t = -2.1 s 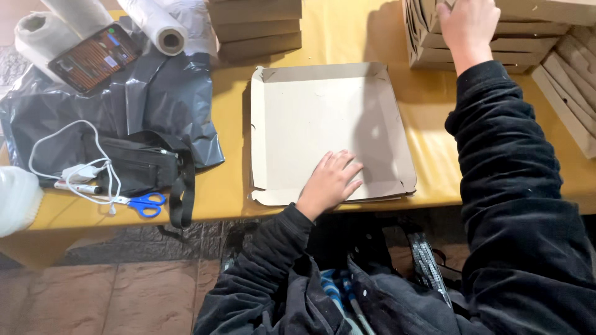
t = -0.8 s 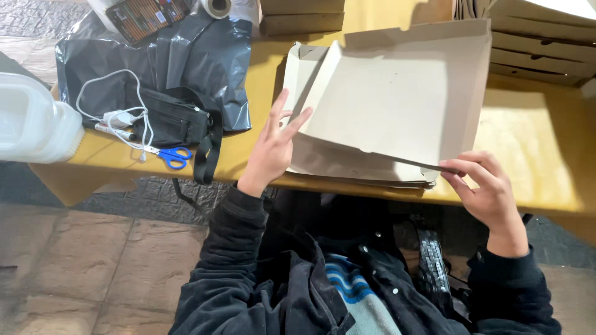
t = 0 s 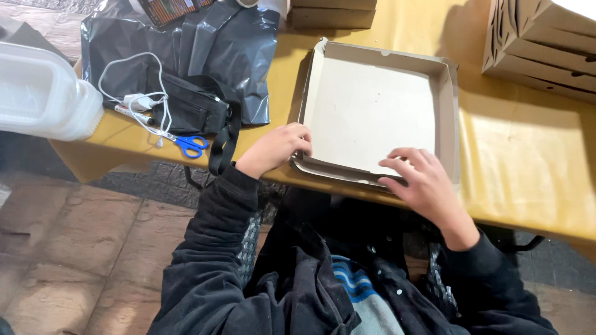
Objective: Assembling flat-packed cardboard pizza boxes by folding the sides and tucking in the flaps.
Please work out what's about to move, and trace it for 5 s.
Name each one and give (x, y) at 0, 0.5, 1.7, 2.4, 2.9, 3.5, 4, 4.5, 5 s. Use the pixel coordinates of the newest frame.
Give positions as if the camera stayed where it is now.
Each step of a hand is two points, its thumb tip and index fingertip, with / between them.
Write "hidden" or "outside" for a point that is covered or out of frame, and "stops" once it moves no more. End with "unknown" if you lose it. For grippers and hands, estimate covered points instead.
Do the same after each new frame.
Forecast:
brown cardboard pizza box tray: (377, 112) (380, 116) (380, 116) (380, 113) (382, 113) (387, 117) (386, 127) (384, 118) (381, 115)
left hand: (302, 146)/(304, 155) (312, 139)/(326, 136) (321, 163)/(320, 149) (433, 184)/(435, 177) (440, 177)/(431, 175) (432, 188)/(427, 184) (354, 189)/(355, 188) (303, 135)/(305, 137) (417, 178)/(419, 172)
right hand: (384, 175)/(384, 161) (312, 164)/(315, 160) (436, 187)/(437, 183) (455, 179)/(464, 169) (454, 180)/(462, 167) (480, 171)/(468, 157) (464, 173)/(464, 164) (445, 184)/(449, 181) (445, 178)/(457, 163)

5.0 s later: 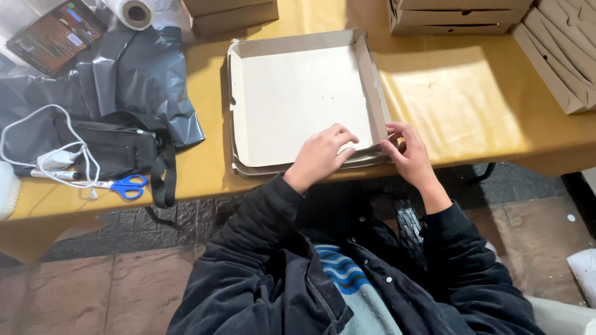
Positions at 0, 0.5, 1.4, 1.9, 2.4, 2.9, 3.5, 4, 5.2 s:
brown cardboard pizza box tray: (304, 100) (303, 99) (302, 102) (302, 103) (304, 101) (308, 101) (311, 96) (310, 96) (285, 137)
brown cardboard pizza box tray: hidden hidden hidden hidden hidden hidden outside outside (333, 70)
left hand: (353, 150)/(354, 144) (372, 142)/(377, 134) (282, 148)/(271, 138) (284, 157)/(269, 136) (287, 155)/(273, 134) (358, 153)/(352, 133) (358, 148)/(352, 127) (358, 147)/(352, 126) (360, 174)/(360, 168)
right hand: (381, 142)/(387, 125) (379, 142)/(387, 126) (354, 134)/(356, 119) (360, 151)/(363, 132) (364, 148)/(366, 128) (385, 96)/(387, 83) outside outside (387, 138)/(384, 131)

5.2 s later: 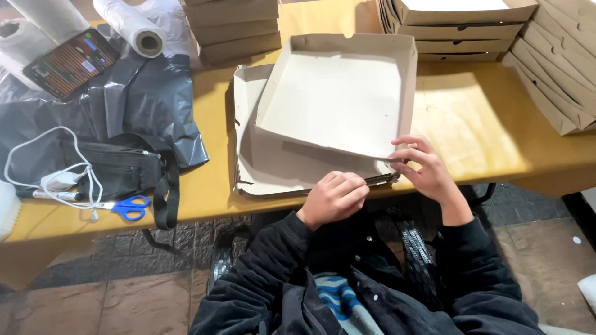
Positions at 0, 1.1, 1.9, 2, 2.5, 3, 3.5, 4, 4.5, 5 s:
brown cardboard pizza box tray: (340, 96) (313, 121) (310, 127) (310, 127) (310, 125) (308, 130) (321, 142) (324, 133) (327, 131) (313, 120)
left hand: (369, 196)/(369, 190) (357, 165)/(357, 156) (253, 166)/(261, 168) (254, 165)/(261, 169) (257, 161)/(267, 166) (242, 149)/(260, 147) (222, 151)/(235, 153) (271, 201)/(270, 198) (348, 215)/(347, 210) (394, 164)/(392, 159)
right hand: (393, 161)/(391, 154) (399, 165)/(394, 159) (271, 188)/(270, 180) (269, 186)/(270, 180) (267, 184)/(272, 181) (275, 195)/(270, 194) (361, 212)/(359, 210) (419, 155)/(413, 140) (427, 129)/(431, 117) (395, 139)/(393, 122)

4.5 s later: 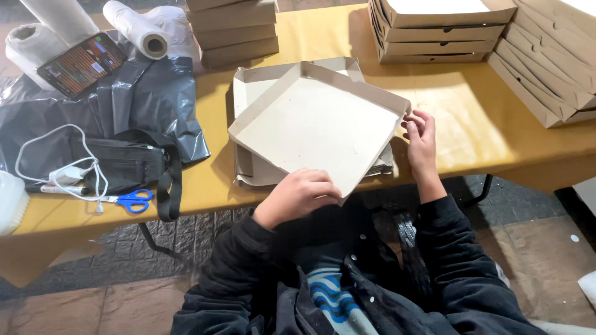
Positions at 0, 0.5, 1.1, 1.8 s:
brown cardboard pizza box tray: (319, 126) (306, 117) (305, 115) (297, 122)
left hand: (339, 202)/(338, 197) (383, 156)/(381, 151) (362, 150)/(363, 138) (232, 163)/(247, 165)
right hand: (414, 123)/(418, 113) (383, 132)/(381, 118) (382, 140)/(381, 123) (284, 178)/(279, 166)

